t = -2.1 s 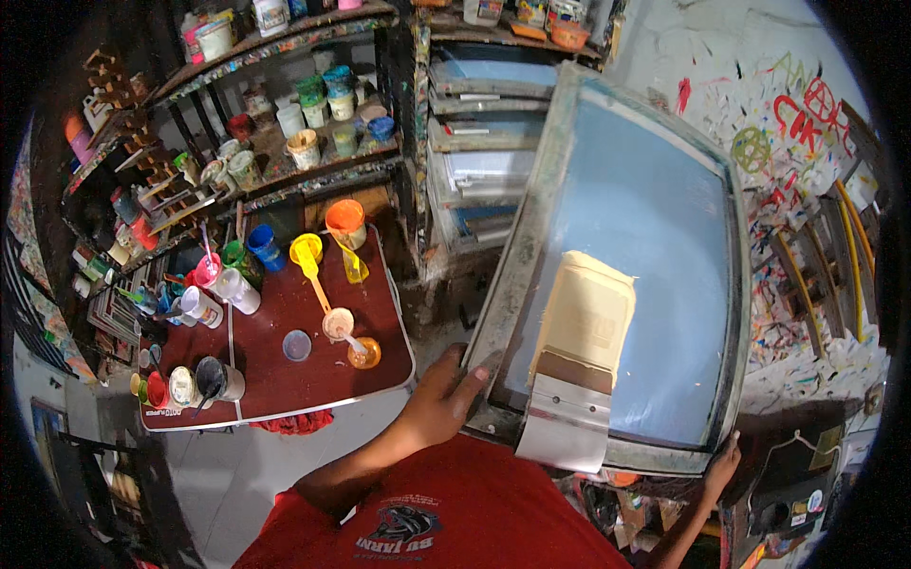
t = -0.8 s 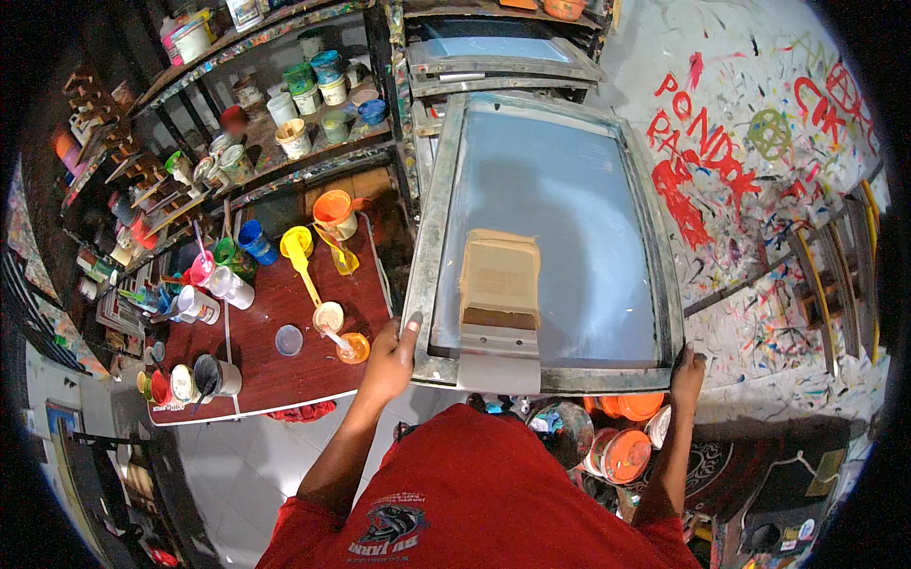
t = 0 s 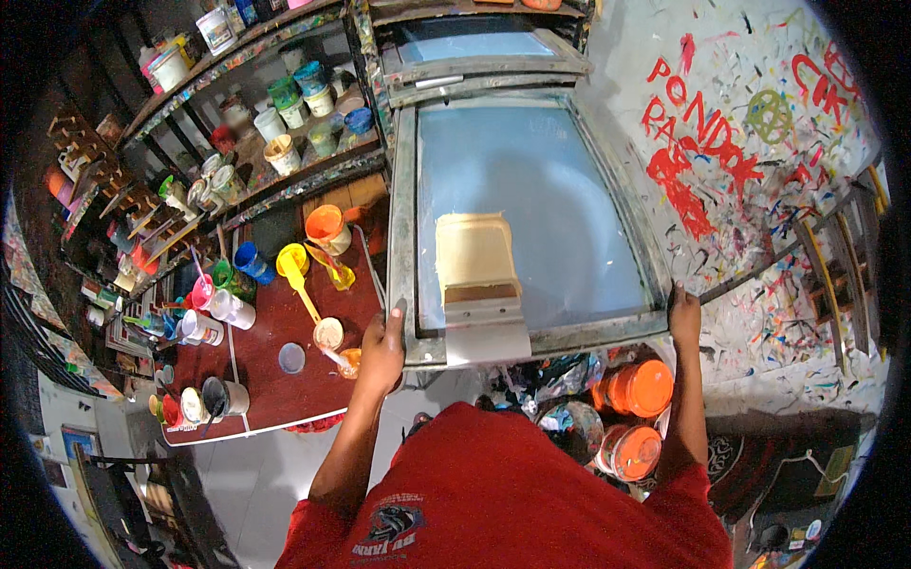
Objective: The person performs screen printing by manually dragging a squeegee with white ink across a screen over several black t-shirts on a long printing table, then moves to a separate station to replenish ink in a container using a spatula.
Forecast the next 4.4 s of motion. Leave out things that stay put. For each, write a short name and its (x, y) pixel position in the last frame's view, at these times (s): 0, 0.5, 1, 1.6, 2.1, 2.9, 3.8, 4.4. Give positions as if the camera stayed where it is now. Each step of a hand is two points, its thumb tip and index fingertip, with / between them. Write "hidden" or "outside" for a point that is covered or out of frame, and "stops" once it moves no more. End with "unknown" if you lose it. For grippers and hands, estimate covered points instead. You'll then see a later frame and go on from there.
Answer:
metal-framed blue printing screen: (524, 216) (510, 195) (506, 177) (501, 174) stops
metal-handled squeegee: (484, 321) (468, 280) (463, 242) (462, 249) (461, 255) (463, 255) (466, 240) (466, 240)
left hand: (395, 309)/(400, 316) (384, 264)/(395, 278) (386, 227)/(393, 238) (392, 231)/(388, 240) (395, 238)/(393, 248) (401, 238)/(398, 249) (380, 283)/(389, 284) (367, 352)/(367, 351)
right hand: (680, 285)/(676, 306) (663, 244)/(659, 266) (647, 217)/(644, 241) (633, 225)/(629, 242) (626, 232)/(621, 247) (625, 233)/(617, 247) (527, 11)/(523, 23) (496, 0)/(500, 7)

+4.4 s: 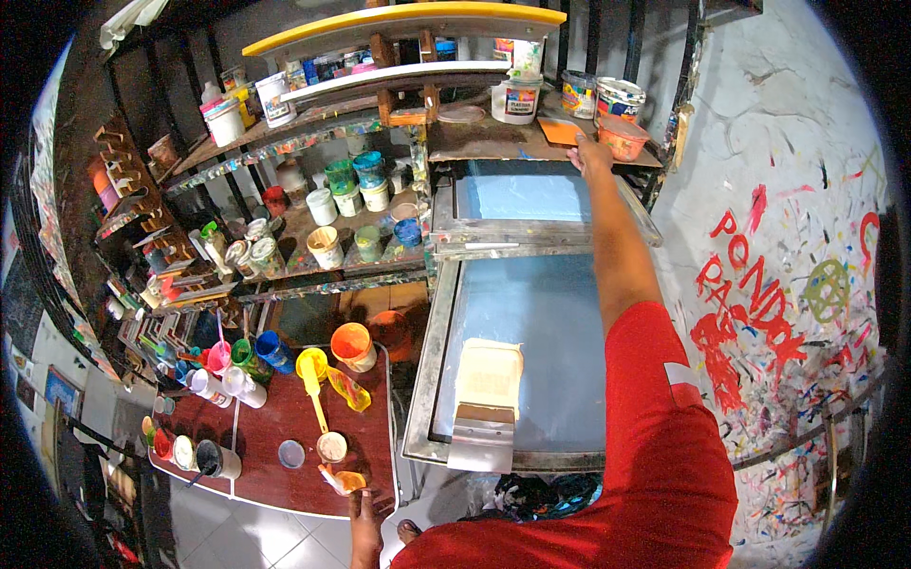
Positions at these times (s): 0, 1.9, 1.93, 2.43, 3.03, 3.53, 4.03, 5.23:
orange plastic scraper: (561, 131) (557, 351) (556, 351) (514, 344) (519, 339) (531, 336) (517, 340) (513, 332)
left hand: (364, 492)/(365, 486) (422, 438)/(420, 430) (422, 438)/(421, 430) (423, 435)/(422, 430) (413, 433)/(416, 431) (421, 433)/(419, 428) (422, 435)/(415, 422) (414, 430)/(415, 422)
right hand: (577, 134)/(579, 142) (576, 338)/(576, 333) (574, 337)/(573, 332) (533, 334)/(527, 328) (544, 339)/(540, 336) (551, 327)/(545, 318) (536, 326)/(535, 317) (537, 338)/(533, 327)

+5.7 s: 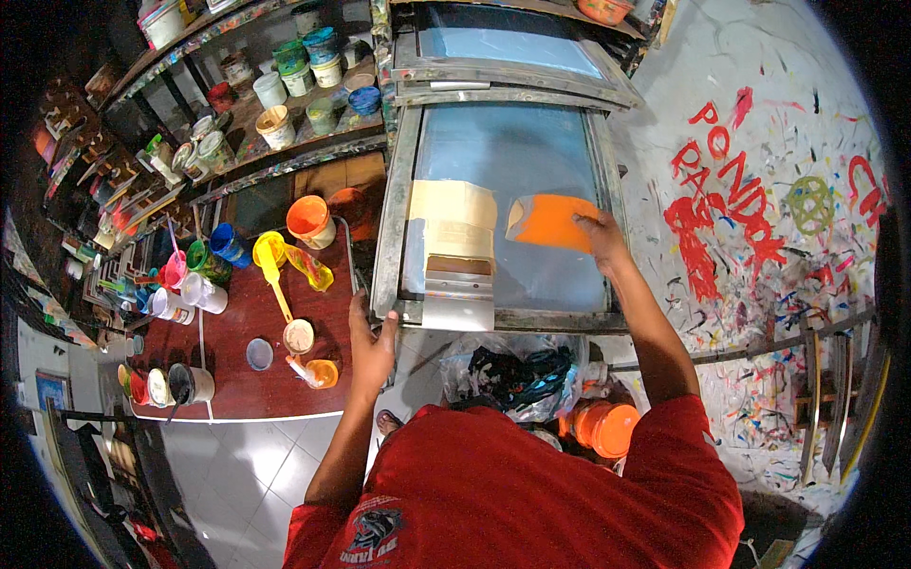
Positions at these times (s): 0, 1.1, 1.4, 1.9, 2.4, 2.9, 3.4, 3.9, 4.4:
orange plastic scraper: (552, 222) (454, 198) (454, 195) (507, 164) (426, 325) (233, 385) (156, 390) (153, 394) (97, 376)
cream ink cup: (122, 376) (122, 376) (122, 376) (122, 376) (122, 376) (122, 376) (122, 376) (118, 376) (75, 397)
left hand: (390, 313)/(365, 293) (402, 316)/(373, 290) (398, 310)/(374, 288) (393, 325)/(362, 304) (271, 440)/(267, 431) (192, 466)/(186, 469) (150, 397)/(136, 388) (146, 382)/(133, 371) (108, 397)/(97, 388)
right hand: (577, 217)/(572, 208) (473, 190)/(472, 180) (473, 188)/(466, 181) (529, 196)/(527, 179) (445, 348)/(441, 338) (241, 405)/(247, 392) (162, 419)/(166, 410) (159, 433)/(157, 412) (98, 389)/(97, 377)

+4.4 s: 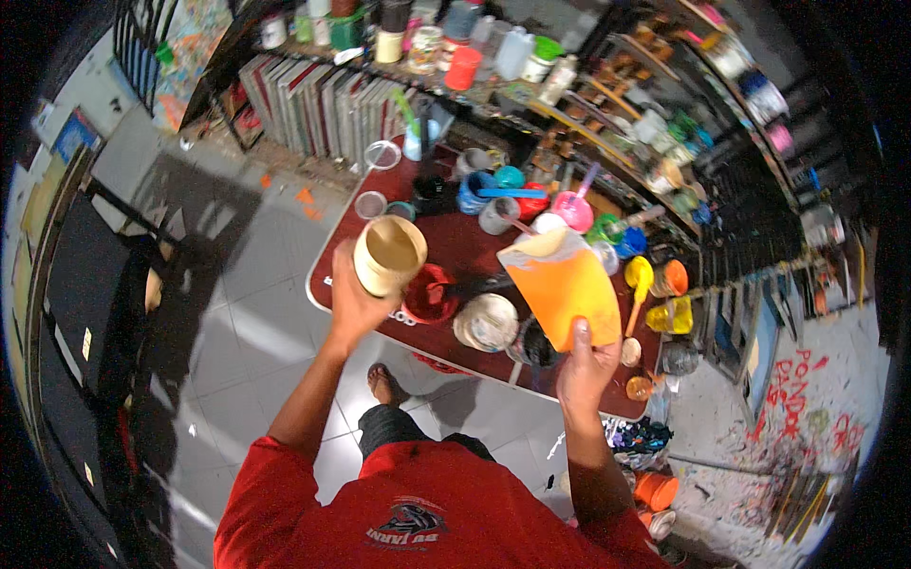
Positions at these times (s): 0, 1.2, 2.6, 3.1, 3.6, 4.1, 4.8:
metal-handled squeegee: (747, 387) (747, 387) (747, 387) (747, 387) (747, 387) (759, 371) (765, 355)
orange plastic scraper: (562, 287) (734, 462) (749, 459) (760, 452) (763, 425) (757, 409) (752, 389)
cream ink cup: (389, 255) (730, 446) (596, 395) (559, 371) (619, 383) stops
left hand: (400, 282)/(368, 246) (695, 451)/(714, 415) (580, 403)/(560, 387) (545, 378)/(532, 361) (732, 417)/(746, 398) (755, 376)/(756, 367) (761, 362)/(760, 354)
right hand: (579, 320)/(587, 300) (725, 482)/(732, 476) (747, 471)/(743, 467) (757, 462)/(756, 459) (763, 436)/(763, 433) (760, 419)/(759, 414) (753, 401)/(753, 395)

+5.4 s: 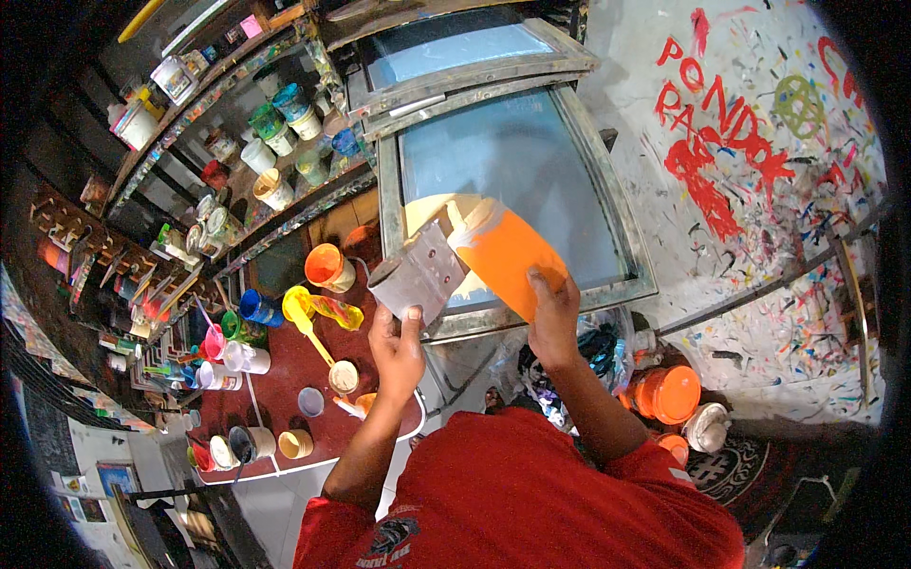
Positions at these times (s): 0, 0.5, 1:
metal-handled squeegee: (420, 270) (391, 253) (379, 264)
orange plastic scraper: (510, 257) (523, 267) (497, 301)
left hand: (412, 310)/(409, 291) (373, 293)/(375, 274) (346, 295)/(361, 266)
right hand: (534, 272)/(534, 263) (551, 278)/(549, 261) (531, 304)/(519, 293)

